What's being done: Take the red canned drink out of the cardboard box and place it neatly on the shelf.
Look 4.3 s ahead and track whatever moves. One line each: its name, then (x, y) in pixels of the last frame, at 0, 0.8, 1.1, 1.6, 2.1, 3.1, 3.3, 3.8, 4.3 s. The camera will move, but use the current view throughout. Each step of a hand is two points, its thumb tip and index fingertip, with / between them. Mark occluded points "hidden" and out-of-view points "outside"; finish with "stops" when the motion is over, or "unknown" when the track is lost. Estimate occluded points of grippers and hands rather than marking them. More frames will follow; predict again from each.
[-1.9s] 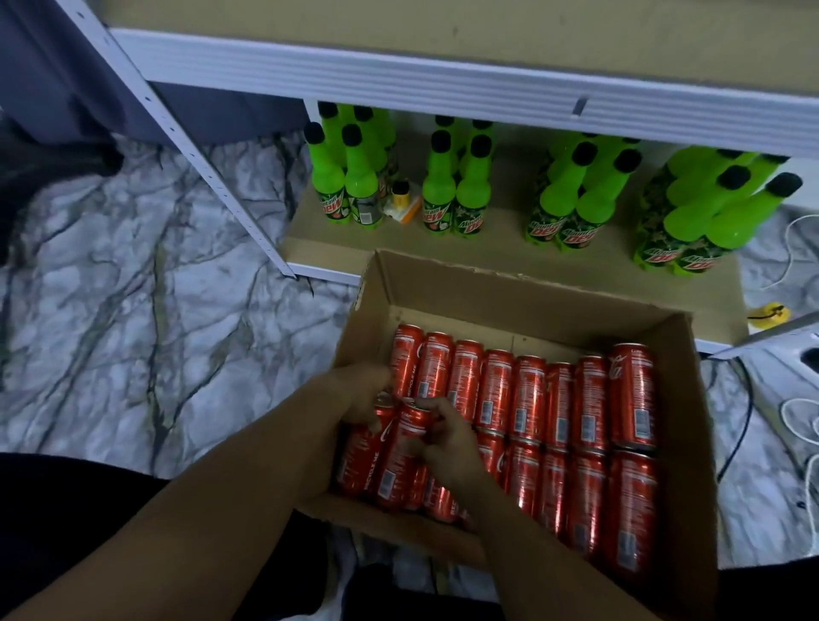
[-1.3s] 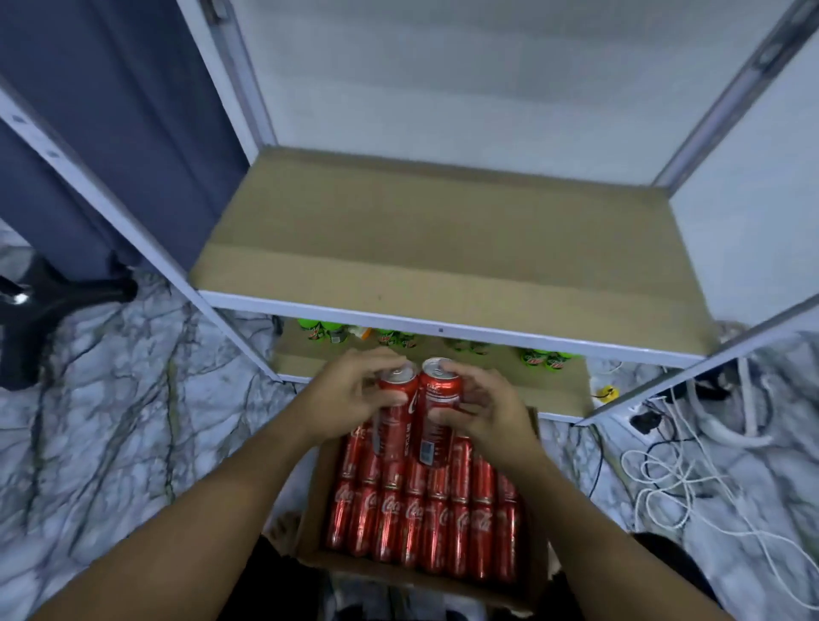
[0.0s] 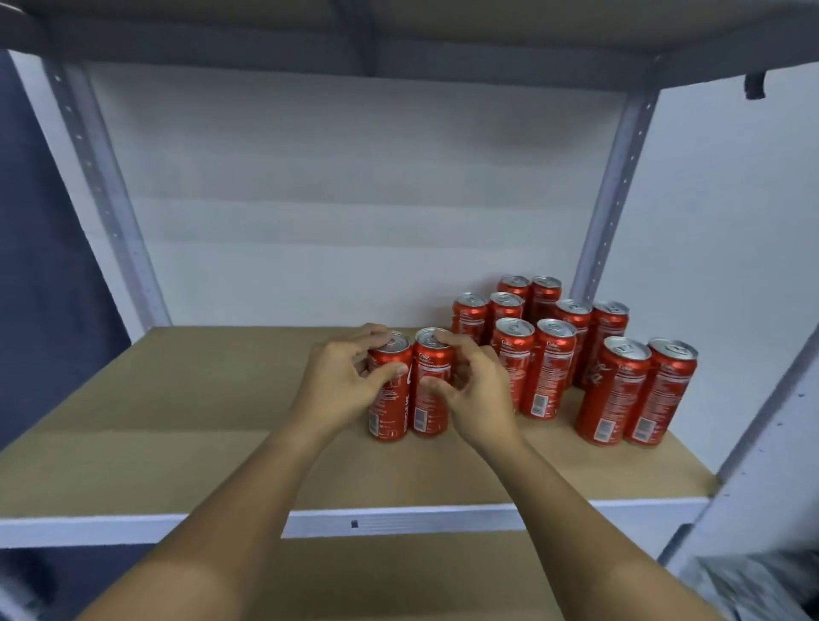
red Coca-Cola can: (389, 388) (379, 314) (379, 312) (379, 300) stops
red Coca-Cola can: (431, 383) (409, 315) (408, 312) (411, 301) stops
left hand: (401, 367)/(391, 331) (389, 293)/(379, 276) (387, 307)/(366, 267) (411, 469)/(410, 457) outside outside outside outside outside/(434, 604)
right hand: (422, 380)/(435, 332) (409, 311)/(413, 278) (407, 318)/(419, 272) (440, 492)/(435, 473) outside outside outside outside outside/(479, 604)

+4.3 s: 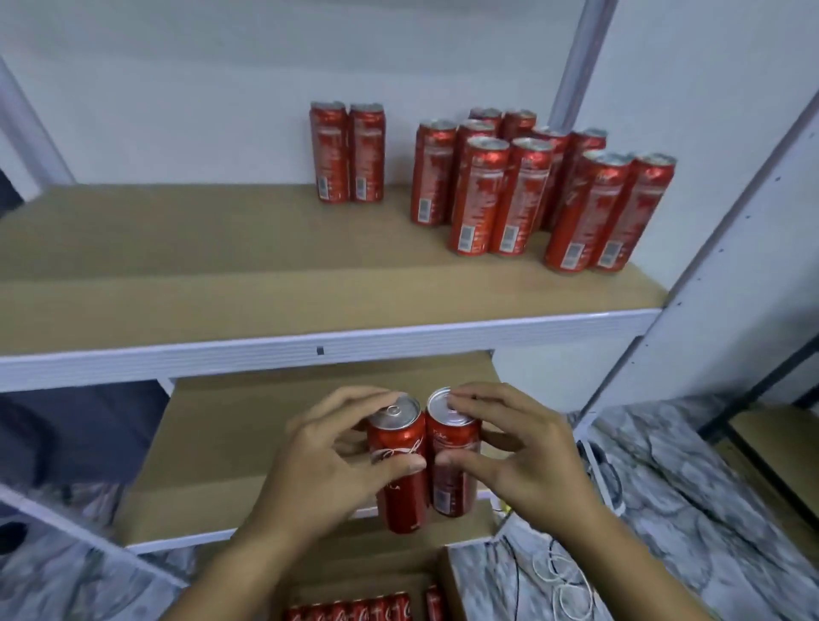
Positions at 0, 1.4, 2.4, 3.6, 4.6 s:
red Coca-Cola can: (399, 464) (338, 185) stops
red Coca-Cola can: (453, 452) (384, 200) (379, 184) stops
red Coca-Cola can: hidden hidden hidden outside (416, 596)
red Coca-Cola can: hidden hidden hidden outside (448, 589)
left hand: (419, 470)/(405, 401) (339, 173)/(337, 125) (413, 364)/(419, 355) outside (419, 590)/(417, 554)
right hand: (442, 456)/(448, 400) (370, 171)/(382, 135) (435, 353)/(438, 334) outside (440, 585)/(439, 549)

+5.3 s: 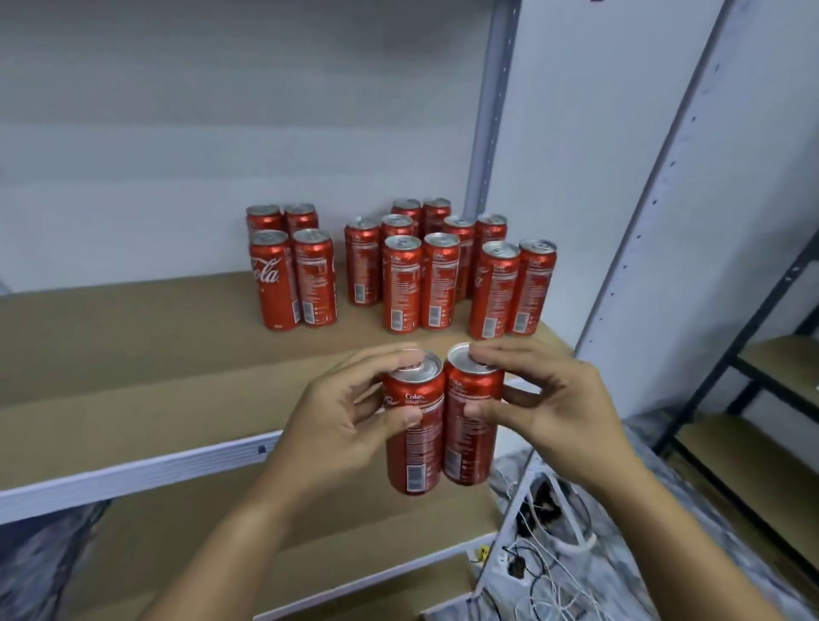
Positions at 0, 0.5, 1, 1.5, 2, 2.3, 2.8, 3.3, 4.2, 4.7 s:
red Coca-Cola can: (415, 424) (380, 334) (379, 317) stops
red Coca-Cola can: (471, 415) (425, 327) (423, 311) stops
red Coca-Cola can: outside outside outside outside outside outside outside outside (214, 484) (110, 350)
red Coca-Cola can: outside outside outside outside outside outside outside outside (285, 463) (176, 335)
left hand: (417, 414)/(422, 360) (382, 321)/(385, 273) (380, 308)/(378, 256) (388, 485)/(390, 476) outside outside outside outside (227, 477)/(216, 404) (129, 331)/(102, 275)
right hand: (472, 414)/(472, 359) (424, 318)/(426, 273) (420, 304)/(423, 262) (409, 484)/(411, 476) outside outside outside outside (284, 489)/(278, 393) (169, 349)/(165, 271)

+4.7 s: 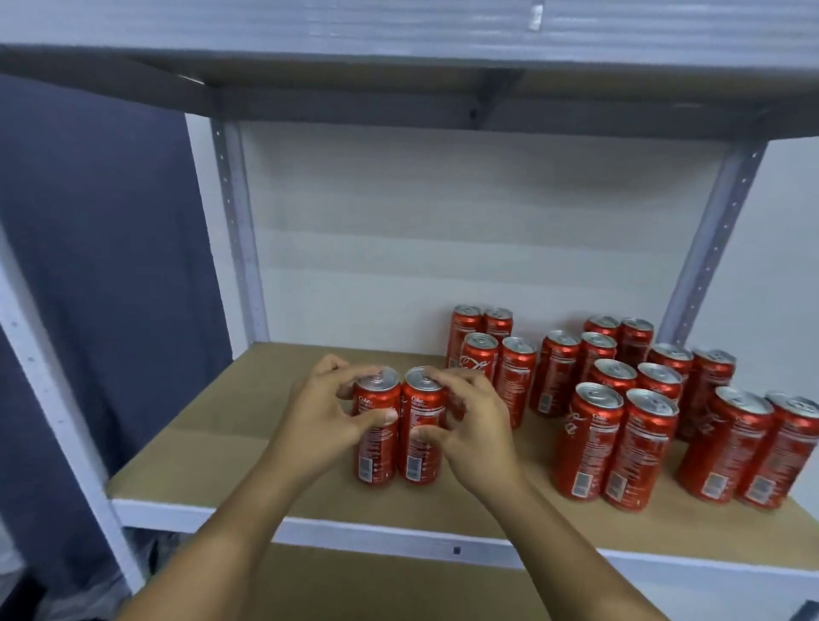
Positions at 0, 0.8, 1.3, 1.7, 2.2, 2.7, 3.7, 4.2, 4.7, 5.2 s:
red Coca-Cola can: (376, 426) (371, 351) stops
red Coca-Cola can: (422, 425) (403, 351) stops
red Coca-Cola can: hidden hidden hidden hidden outside outside outside outside (217, 464) (242, 379)
red Coca-Cola can: outside outside outside outside outside outside outside outside (275, 461) (285, 381)
left hand: (395, 415)/(388, 366) (379, 342)/(371, 311) (380, 381)/(365, 348) (436, 581)/(437, 587) outside outside outside outside/(304, 591) (252, 454)/(236, 398) (268, 375)/(256, 338)
right hand: (412, 434)/(423, 368) (397, 356)/(406, 316) (406, 399)/(414, 358) (460, 590)/(459, 579) outside outside outside outside/(361, 595) (275, 482)/(282, 406) (284, 395)/(295, 343)

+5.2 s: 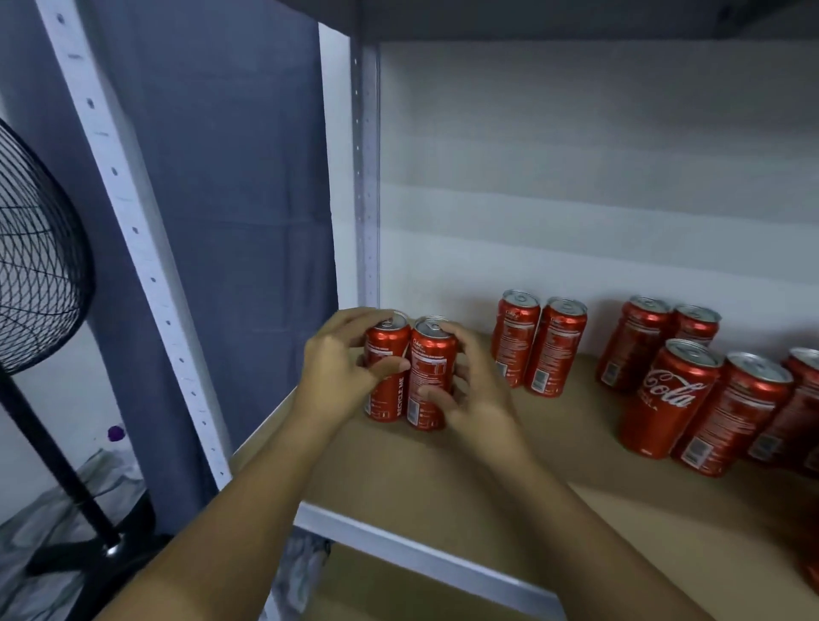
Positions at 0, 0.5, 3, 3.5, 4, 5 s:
red Coca-Cola can: (385, 368) (394, 314) hidden hidden (389, 290) (389, 290)
red Coca-Cola can: (430, 374) (430, 319) hidden hidden (423, 293) (423, 293)
red Coca-Cola can: hidden hidden hidden outside outside (393, 480)
red Coca-Cola can: hidden hidden outside outside outside (467, 492)
left hand: (407, 363)/(395, 315) (409, 304)/(397, 269) unknown
right hand: (421, 387)/(439, 326) (421, 324)/(436, 276) outside outside outside (460, 510)/(467, 424)

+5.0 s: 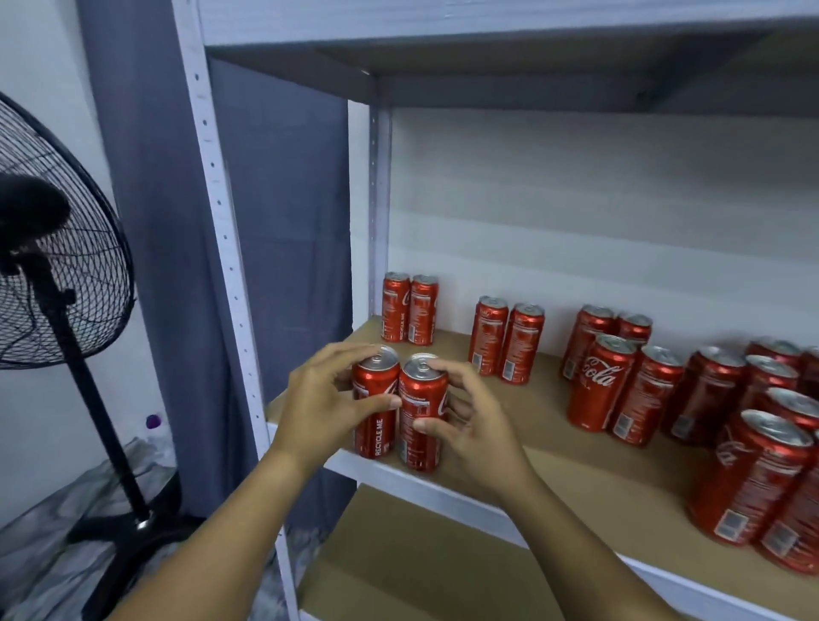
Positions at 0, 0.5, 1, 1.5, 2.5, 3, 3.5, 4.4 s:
red Coca-Cola can: (375, 403) (373, 357) (393, 338) (396, 330) stops
red Coca-Cola can: (422, 412) (408, 362) (424, 342) (430, 334) stops
left hand: (399, 401)/(382, 348) (393, 352)/(377, 309) (411, 333)/(394, 297) (414, 359)/(383, 301) outside outside outside outside
right hand: (419, 429)/(426, 370) (401, 365)/(415, 322) (417, 341)/(430, 306) (434, 375)/(459, 323) outside outside outside outside

